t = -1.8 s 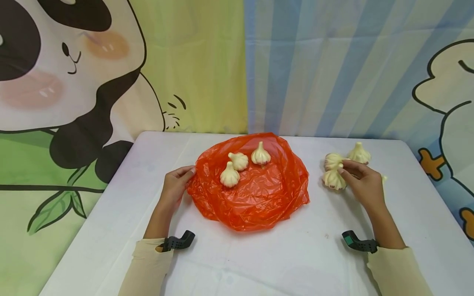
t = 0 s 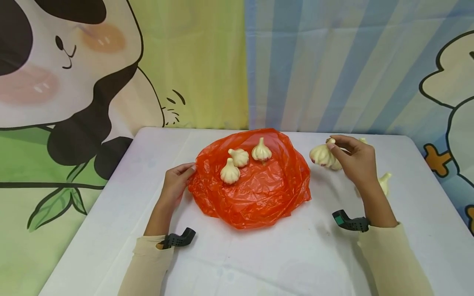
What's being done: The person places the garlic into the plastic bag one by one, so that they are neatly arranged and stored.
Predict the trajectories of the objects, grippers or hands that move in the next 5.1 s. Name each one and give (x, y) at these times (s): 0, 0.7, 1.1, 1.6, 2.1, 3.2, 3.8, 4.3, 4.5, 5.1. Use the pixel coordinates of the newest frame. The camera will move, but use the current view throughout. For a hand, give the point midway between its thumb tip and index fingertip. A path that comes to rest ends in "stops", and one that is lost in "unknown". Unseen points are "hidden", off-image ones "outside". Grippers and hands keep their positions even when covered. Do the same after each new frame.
white garlic bulb: (322, 155) (314, 146) (302, 142) (280, 149) (267, 156) (252, 168) stops
right hand: (330, 142) (321, 131) (307, 128) (283, 137) (266, 144) (250, 156) (249, 157) (254, 155) (259, 155) (279, 161)

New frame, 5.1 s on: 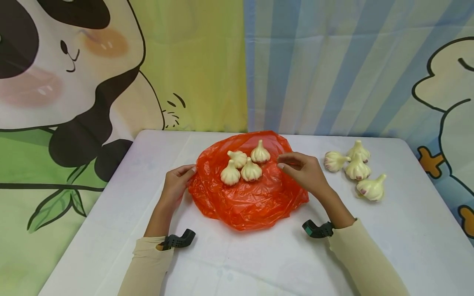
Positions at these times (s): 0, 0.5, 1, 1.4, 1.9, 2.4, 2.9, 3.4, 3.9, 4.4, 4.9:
white garlic bulb: (371, 189) (371, 189) (371, 189) (371, 189) (371, 189) (371, 189) (371, 189) (370, 185) (361, 179) (344, 170) (325, 165)
right hand: (278, 162) (303, 165) (335, 167) (364, 171) (389, 171) (382, 177) (381, 178) (382, 172) (371, 166) (352, 158) (332, 153)

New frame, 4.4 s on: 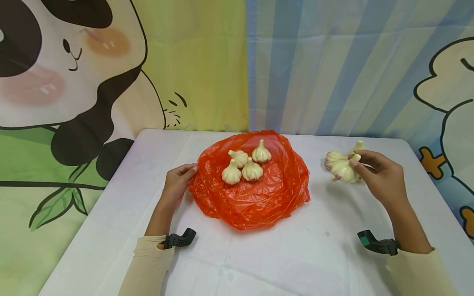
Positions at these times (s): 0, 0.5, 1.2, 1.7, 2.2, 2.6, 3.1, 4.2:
white garlic bulb: (346, 170) (326, 164) (306, 160) (289, 157) (277, 158) (272, 160) (272, 164) (273, 168)
right hand: (353, 158) (333, 153) (310, 146) (292, 144) (278, 144) (273, 148) (272, 153) (272, 155)

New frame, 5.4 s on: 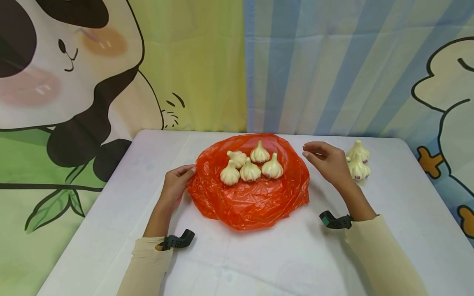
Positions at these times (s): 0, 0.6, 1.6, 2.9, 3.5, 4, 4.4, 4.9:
white garlic bulb: (359, 170) (359, 170) (359, 170) (355, 171) (358, 169) (363, 160) (357, 154) (330, 153)
right hand: (304, 150) (335, 151) (371, 156) (362, 160) (366, 159) (371, 150) (366, 144) (338, 144)

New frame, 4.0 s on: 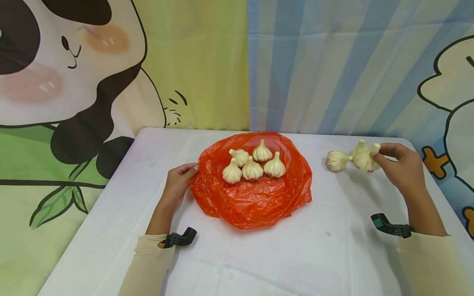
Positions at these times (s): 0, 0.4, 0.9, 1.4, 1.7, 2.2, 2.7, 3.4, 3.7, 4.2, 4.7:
white garlic bulb: (367, 160) (361, 154) (333, 152) (307, 154) (292, 156) (272, 165) (253, 173) (235, 187) (234, 194) (234, 194) (232, 190)
right hand: (375, 150) (370, 144) (342, 143) (313, 145) (298, 148) (275, 157) (253, 167) (235, 179) (230, 188) (229, 188) (235, 180)

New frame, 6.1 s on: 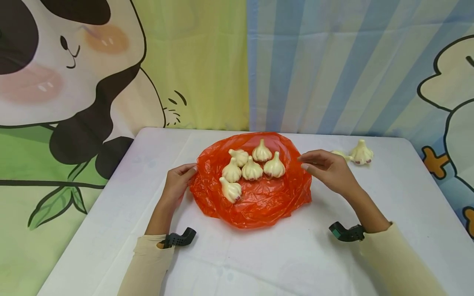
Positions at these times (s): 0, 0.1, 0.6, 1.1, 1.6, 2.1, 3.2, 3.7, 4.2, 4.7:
white garlic bulb: (340, 155) (340, 155) (340, 155) (340, 155) (337, 161) (336, 161) (330, 158) (322, 156) (305, 159) (289, 165)
right hand: (302, 163) (309, 161) (347, 155) (353, 156) (347, 157) (347, 156) (341, 149) (332, 146) (311, 148) (292, 155)

